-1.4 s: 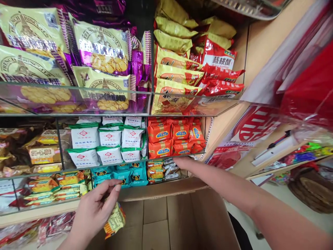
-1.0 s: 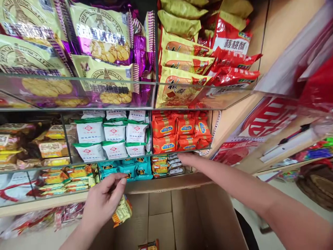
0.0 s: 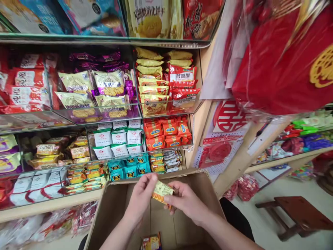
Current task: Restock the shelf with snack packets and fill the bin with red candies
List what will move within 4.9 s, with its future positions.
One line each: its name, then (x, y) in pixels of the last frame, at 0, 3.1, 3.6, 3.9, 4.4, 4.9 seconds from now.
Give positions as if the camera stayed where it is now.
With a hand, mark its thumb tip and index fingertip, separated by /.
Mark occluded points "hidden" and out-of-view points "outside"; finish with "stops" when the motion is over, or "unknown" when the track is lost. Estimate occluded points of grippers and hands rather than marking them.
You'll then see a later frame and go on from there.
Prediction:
orange and blue snack packet: (151, 242) hidden hidden hidden (157, 205) (174, 208)

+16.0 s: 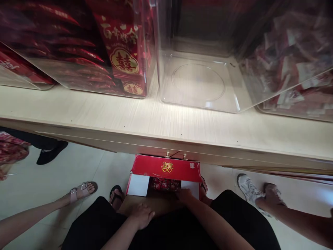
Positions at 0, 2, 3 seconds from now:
cardboard candy box with red flap: (164, 186) (145, 185) outside
left hand: (156, 209)/(152, 210) (138, 199)/(138, 199) outside

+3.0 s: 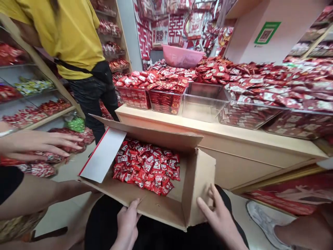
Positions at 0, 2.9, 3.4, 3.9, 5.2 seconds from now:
cardboard candy box with red flap: (148, 174) (215, 130) (187, 153) (189, 147) (186, 143)
left hand: (139, 198)/(135, 199) (177, 108)/(194, 112) (181, 119)/(189, 122) (182, 116)/(181, 117) (195, 136)/(195, 133)

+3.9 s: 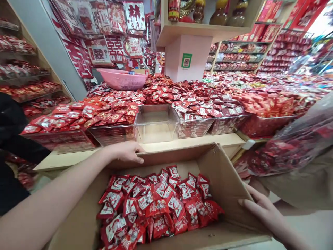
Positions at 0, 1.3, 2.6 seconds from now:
cardboard candy box with red flap: (159, 201) (150, 161) (150, 161)
red candy packet: hidden (163, 169) (160, 107)
left hand: (141, 162)/(141, 161) (163, 177)/(162, 171) (158, 172)/(160, 173)
right hand: (242, 198)/(234, 177) (164, 179)/(163, 179) (166, 125)/(165, 119)

